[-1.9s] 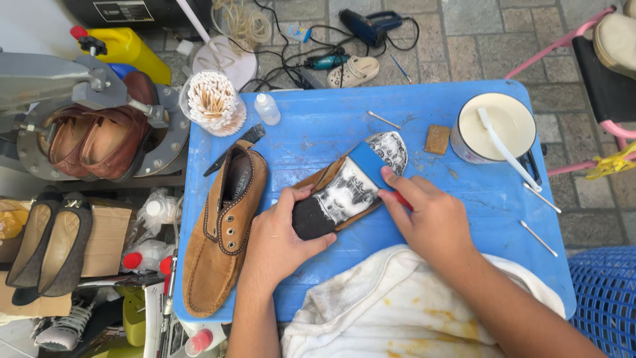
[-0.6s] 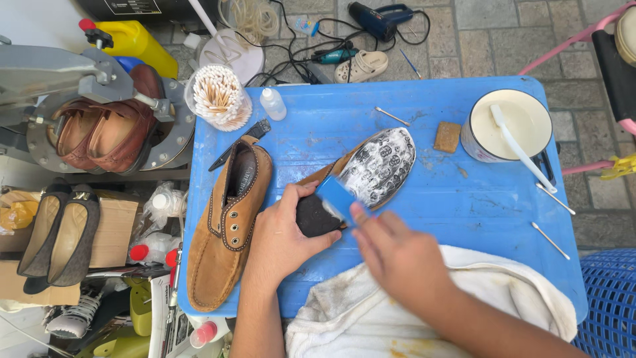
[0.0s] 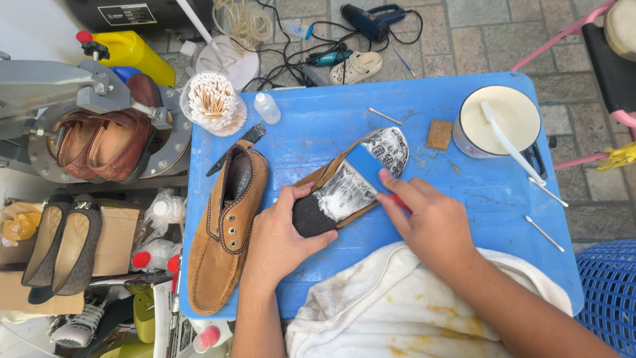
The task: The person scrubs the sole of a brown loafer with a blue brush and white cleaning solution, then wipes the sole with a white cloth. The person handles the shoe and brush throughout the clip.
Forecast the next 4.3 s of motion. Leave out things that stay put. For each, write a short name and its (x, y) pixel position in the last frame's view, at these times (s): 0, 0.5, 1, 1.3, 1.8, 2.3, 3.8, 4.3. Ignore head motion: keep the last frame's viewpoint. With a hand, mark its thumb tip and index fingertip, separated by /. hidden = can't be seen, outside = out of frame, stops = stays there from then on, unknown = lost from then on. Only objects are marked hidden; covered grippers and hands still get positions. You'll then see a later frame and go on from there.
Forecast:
blue brush with red handle: (374, 173) (396, 152) (370, 172) (349, 192) (358, 182) (339, 205) (368, 170) (344, 204)
right hand: (382, 201)/(383, 176) (396, 174)/(401, 150) (374, 199)/(379, 173) (358, 222)/(358, 193) (370, 210)/(369, 181) (353, 237)/(350, 207) (375, 197)/(376, 174) (356, 235)/(355, 208)

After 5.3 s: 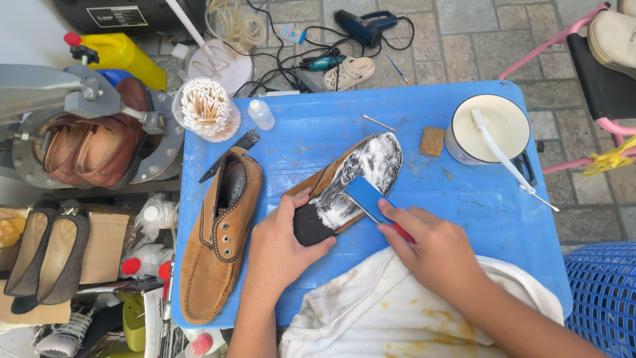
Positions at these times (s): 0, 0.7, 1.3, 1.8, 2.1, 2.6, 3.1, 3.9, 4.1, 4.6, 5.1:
brown loafer with black patterned sole: (345, 188) (349, 186) (347, 194) (348, 193) (346, 192) (344, 193) (345, 195) (349, 195) (353, 193) (353, 194) (357, 197)
blue brush with red handle: (373, 203) (345, 199) (368, 182) (377, 189) (371, 184) (356, 172) (360, 163) (381, 166) (400, 198) (388, 184) (408, 207)
left hand: (334, 243)/(305, 201) (336, 243)/(307, 200) (336, 248)/(316, 191) (336, 248)/(317, 190) (334, 245)/(311, 192) (332, 246)/(311, 191) (332, 250)/(315, 192) (335, 248)/(313, 185) (339, 248)/(317, 169) (355, 236)/(338, 150) (346, 242)/(339, 154)
right hand: (384, 231)/(382, 205) (355, 232)/(355, 203) (377, 208)/(378, 186) (386, 218)/(386, 192) (380, 213)/(379, 186) (364, 198)/(364, 178) (368, 190)/(369, 170) (386, 191)/(391, 170) (407, 223)/(411, 207) (393, 211)/(396, 187) (414, 237)/(418, 216)

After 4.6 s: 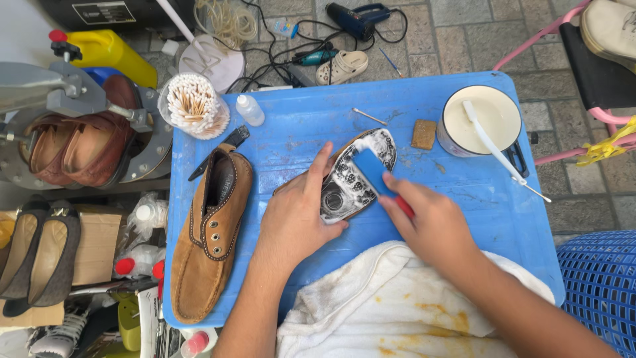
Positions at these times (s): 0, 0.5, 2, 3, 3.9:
blue brush with red handle: (378, 176) (398, 198) (408, 163) (401, 147) (386, 199)
left hand: (344, 229)/(325, 141) (336, 235)/(327, 146) (336, 235)/(336, 173) stops
right hand: (383, 203)/(386, 179) (404, 229)/(408, 207) (411, 185)/(418, 166) (401, 170)/(410, 151) (389, 228)/(394, 203)

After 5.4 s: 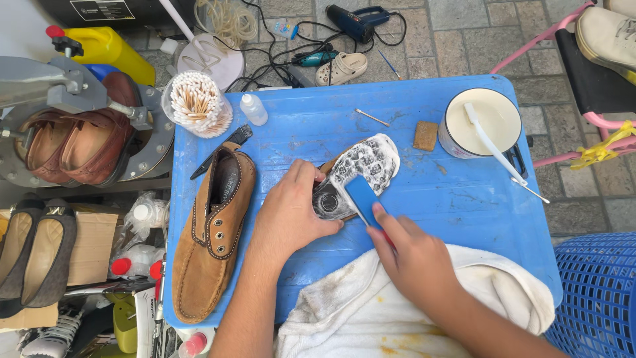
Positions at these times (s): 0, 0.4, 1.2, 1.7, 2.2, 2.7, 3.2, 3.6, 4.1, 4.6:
blue brush with red handle: (366, 204) (354, 177) (374, 215) (371, 180) (379, 160) (390, 154) (400, 152) (405, 167) (372, 184) (365, 192)
right hand: (372, 235)/(376, 210) (357, 206)/(360, 183) (379, 245)/(383, 216) (375, 211)/(380, 186) (382, 186)/(388, 164) (391, 179)/(398, 159) (399, 172)/(407, 156) (403, 191)/(411, 172) (379, 211)/(385, 187) (379, 209)/(382, 182)

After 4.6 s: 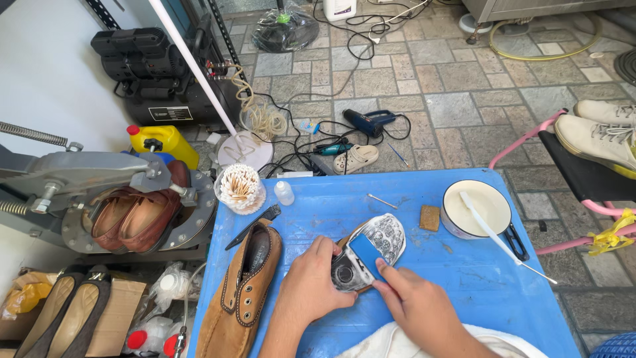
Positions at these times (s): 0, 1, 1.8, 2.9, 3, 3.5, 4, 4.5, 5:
blue brush with red handle: (371, 259) (371, 263) (377, 247) (404, 229) (397, 235) (379, 243) (376, 247) (368, 267) (395, 235)
right hand: (384, 275)/(386, 250) (383, 278)/(386, 251) (386, 269)/(388, 247) (410, 252)/(418, 236) (401, 256)/(410, 244) (384, 266)/(391, 254) (383, 268)/(388, 255) (375, 287)/(382, 275) (399, 256)/(408, 245)

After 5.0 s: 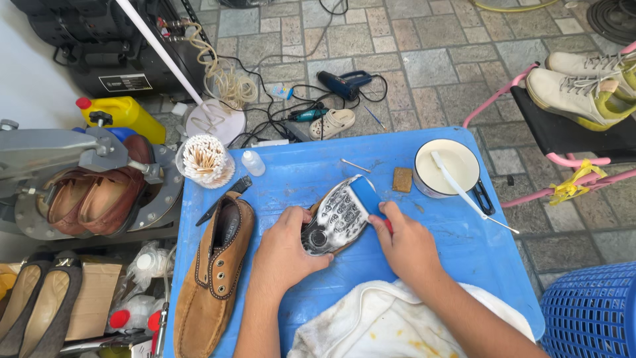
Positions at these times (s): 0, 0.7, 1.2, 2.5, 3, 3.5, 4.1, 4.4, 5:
blue brush with red handle: (370, 201) (354, 207) (351, 221) (359, 201) (377, 215) (354, 206) (347, 207) (356, 226) (356, 215)
right hand: (374, 221)/(383, 210) (360, 229)/(365, 217) (360, 240)/(364, 228) (365, 221)/(372, 208) (385, 236)/(391, 221) (369, 227)/(370, 210) (354, 228)/(358, 211) (364, 249)/(369, 231) (362, 236)/(368, 218)

